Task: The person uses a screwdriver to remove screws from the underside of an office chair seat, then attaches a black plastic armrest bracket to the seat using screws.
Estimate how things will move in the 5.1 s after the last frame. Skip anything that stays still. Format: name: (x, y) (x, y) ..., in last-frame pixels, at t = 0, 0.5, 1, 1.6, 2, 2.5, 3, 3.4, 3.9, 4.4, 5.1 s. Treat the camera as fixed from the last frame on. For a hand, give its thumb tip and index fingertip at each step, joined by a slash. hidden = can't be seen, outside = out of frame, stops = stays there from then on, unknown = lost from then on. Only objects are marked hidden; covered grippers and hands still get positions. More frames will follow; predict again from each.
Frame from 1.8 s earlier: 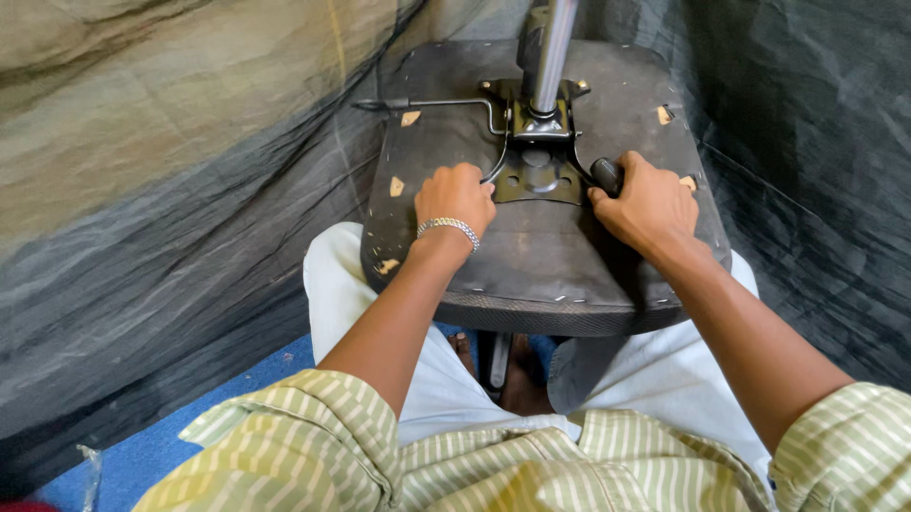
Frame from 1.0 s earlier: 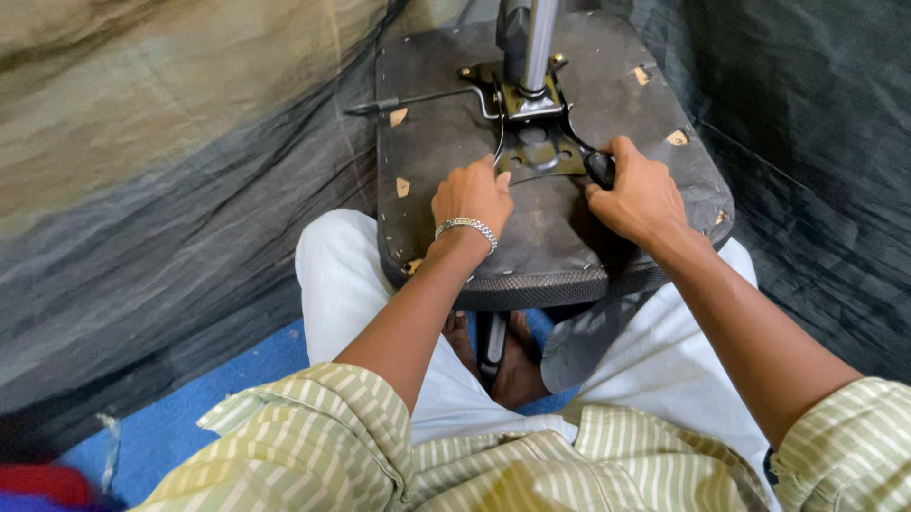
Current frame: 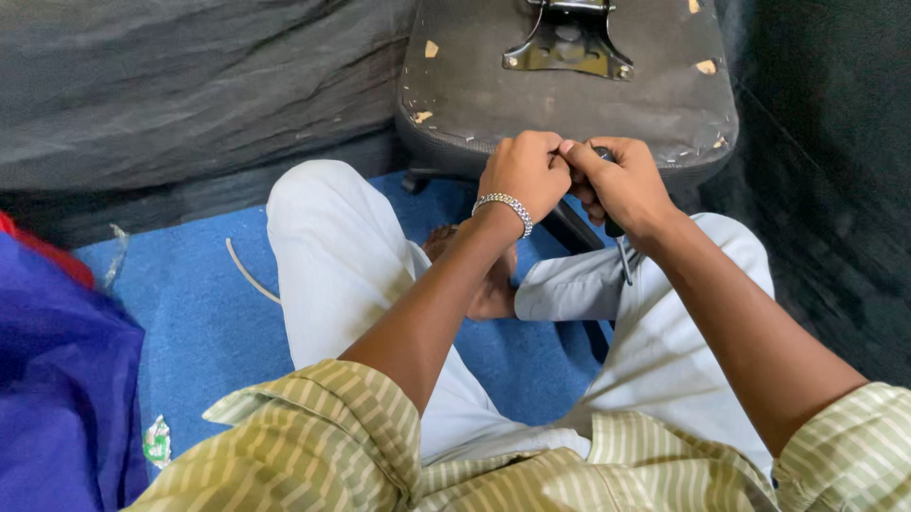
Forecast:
black-handled screwdriver: (613, 216) (654, 297) (663, 345) (665, 361) (654, 362) (663, 364) (689, 369) (691, 345) (620, 301) (572, 271) (561, 201)
black plastic loop armrest: hidden (619, 295) (619, 295) (656, 313) (659, 313) (648, 312) (628, 313) (599, 330) (516, 310) (461, 224) (420, 192)
left hand: (562, 154)/(560, 159) (612, 221)/(613, 213) (626, 275)/(628, 287) (603, 307)/(606, 311) (596, 312)/(595, 314) (620, 294)/(606, 312) (637, 290)/(607, 307) (626, 276)/(586, 308) (471, 189)/(454, 239) (392, 58)/(387, 140) (428, 71)/(416, 103)
right hand: (566, 145)/(581, 182) (621, 218)/(619, 244) (644, 282)/(635, 290) (639, 315)/(629, 318) (631, 322)/(625, 326) (623, 312)/(622, 320) (613, 302)/(632, 319) (601, 313)/(609, 329) (536, 296)/(522, 281) (513, 254)/(513, 247) (490, 144)/(486, 153)

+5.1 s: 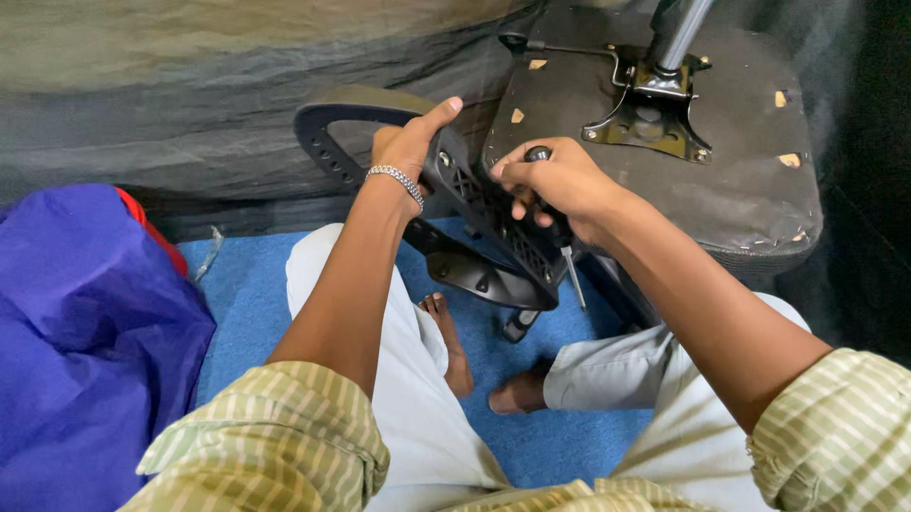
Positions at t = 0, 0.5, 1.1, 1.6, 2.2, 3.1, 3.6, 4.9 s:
black-handled screwdriver: (561, 232) (550, 232) (547, 227) (502, 218) (538, 219) (557, 225) (583, 216) (631, 321)
black plastic loop armrest: (434, 206) (396, 184) (362, 127) (410, 167) (480, 178) (475, 209) (491, 228) (584, 258)
left hand: (455, 103)/(445, 131) (430, 86)/(411, 110) (399, 41)/(402, 96) (424, 99)/(418, 143) (467, 100)/(446, 133) (500, 130)/(473, 174) (429, 165)/(429, 174) (612, 205)/(619, 226)
right hand: (500, 171)/(497, 179) (488, 172)/(478, 184) (497, 154)/(490, 177) (485, 138)/(485, 153) (516, 158)/(520, 162) (516, 168)/(514, 165) (518, 164)/(517, 168) (632, 229)/(624, 247)

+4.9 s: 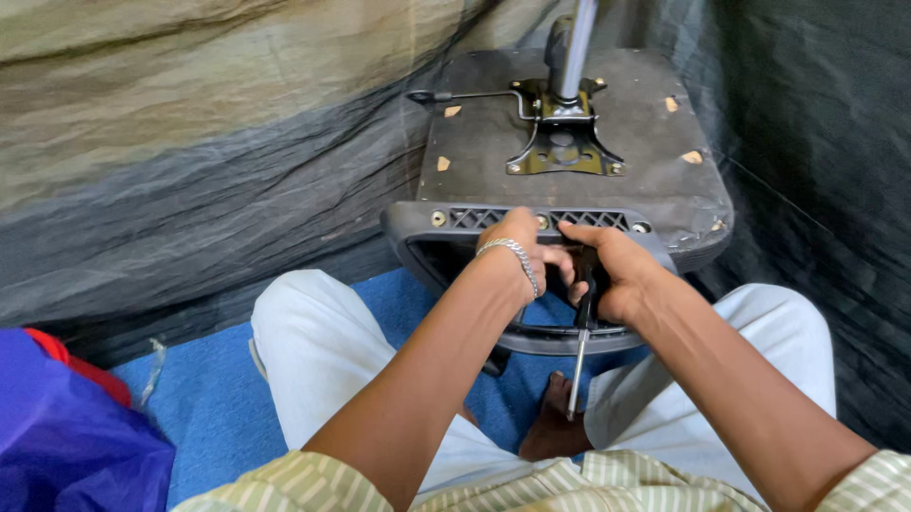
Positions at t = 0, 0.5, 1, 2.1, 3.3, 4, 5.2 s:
black office chair seat with metal mechanism: (569, 154) (569, 154) (569, 154) (563, 141) (543, 153) (535, 157) (544, 174)
black-handled screwdriver: (585, 313) (680, 305) (738, 248) (738, 153) (687, 290) (698, 301) (711, 302)
black plastic loop armrest: (530, 263) (624, 262) (699, 229) (683, 187) (658, 211) (666, 213) (676, 225)
left hand: (542, 209)/(554, 226) (613, 210)/(572, 237) (704, 220)/(671, 233) (643, 209)/(631, 198) (574, 206)/(574, 194) (497, 154)/(491, 149) (498, 162)/(493, 167)
right hand: (565, 227)/(562, 246) (662, 225)/(657, 236) (707, 186)/(708, 172) (695, 148)/(715, 137) (654, 194)/(651, 227) (665, 198)/(658, 232) (675, 210)/(659, 237)

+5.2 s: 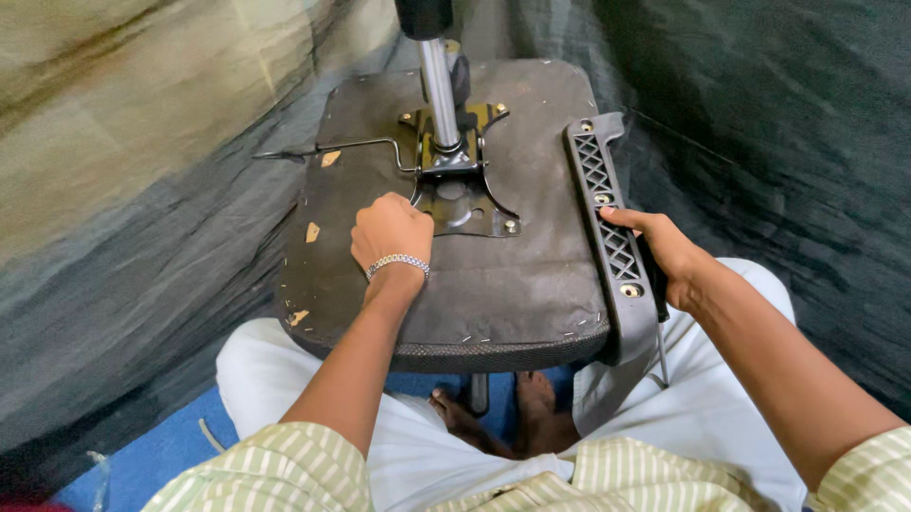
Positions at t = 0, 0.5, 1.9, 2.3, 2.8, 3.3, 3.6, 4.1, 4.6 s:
black-handled screwdriver: (659, 306) (650, 311) (639, 283) (639, 280) (635, 301) (635, 302) (634, 299) (645, 298) (661, 296)
left hand: (406, 201)/(403, 206) (591, 172)/(562, 185) (583, 177)/(560, 190) (579, 170)/(560, 186) (577, 170)/(557, 185) (580, 171)/(557, 184) (579, 172)/(558, 185) (612, 182)/(611, 177) (557, 167)/(608, 145)
right hand: (604, 213)/(595, 243) (598, 203)/(600, 209) (588, 210)/(598, 180) (620, 217)/(606, 194) (600, 244)/(601, 205) (598, 248)/(597, 198) (598, 251)/(602, 201) (600, 246)/(603, 201) (602, 248)/(603, 212)

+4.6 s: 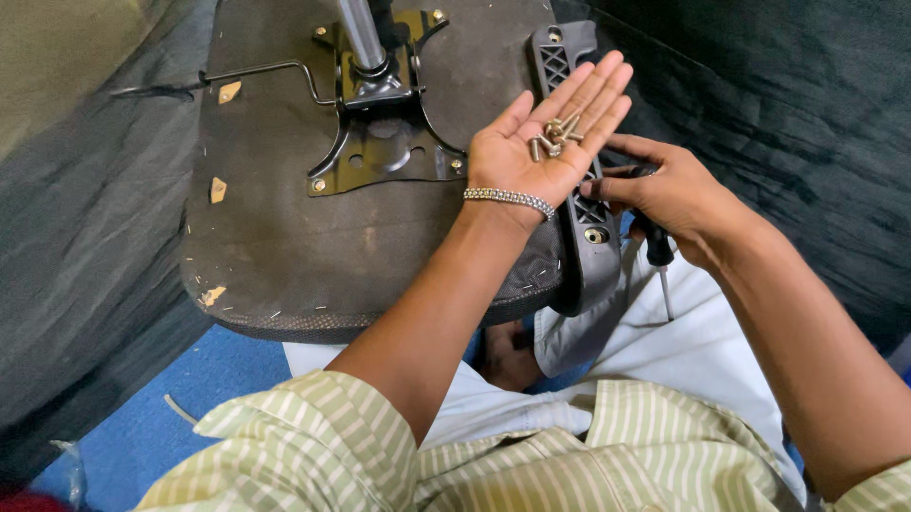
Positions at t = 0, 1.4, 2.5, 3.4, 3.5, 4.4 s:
black-handled screwdriver: (658, 245) (648, 208) (682, 253) (684, 238) (685, 237) (623, 172)
black plastic loop armrest: (584, 174) (576, 173) (575, 166) (572, 163) (570, 162) (553, 174)
handful of metal screws: (555, 138) (541, 150) hidden hidden hidden hidden
single metal screw: hidden (588, 144) (593, 236) (589, 236) (588, 238) (578, 247)
left hand: (530, 92)/(592, 57) (550, 102)/(583, 87) (587, 159)/(589, 129) (580, 156)/(587, 130) (588, 157)/(596, 136) (566, 244)/(577, 231)
right hand: (588, 192)/(588, 146) (602, 137)/(599, 138) (613, 221)/(600, 221) (598, 238)/(592, 227) (609, 206)/(606, 213) outside/(703, 86)

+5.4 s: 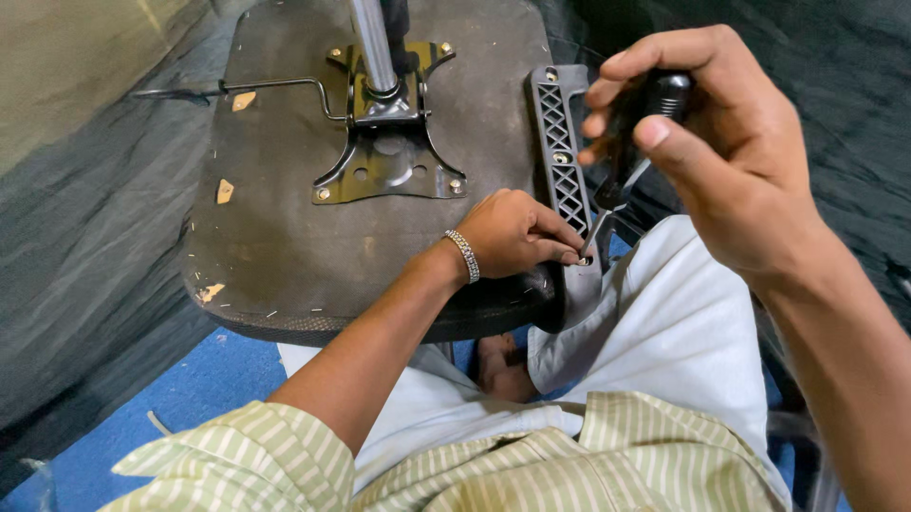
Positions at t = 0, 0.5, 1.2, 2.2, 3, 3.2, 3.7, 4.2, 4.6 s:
black-handled screwdriver: (626, 164) (635, 172) (630, 173) (638, 167) (659, 184) (653, 168) (658, 170) (658, 174) (659, 187)
left hand: (572, 262)/(578, 243) (570, 262)/(583, 249) (569, 265)/(582, 247) (574, 266)/(589, 209) (569, 261)/(588, 210) (568, 256)/(587, 210) (567, 264)/(584, 214) (572, 265)/(589, 214) (570, 252)/(596, 207)
right hand: (647, 124)/(635, 80) (631, 152)/(632, 65) (617, 175)/(639, 95) (633, 177)/(665, 89) (639, 151)/(673, 76) (675, 157)/(675, 73) (677, 157)/(682, 71) (647, 145)/(682, 74) (628, 147)/(669, 91)

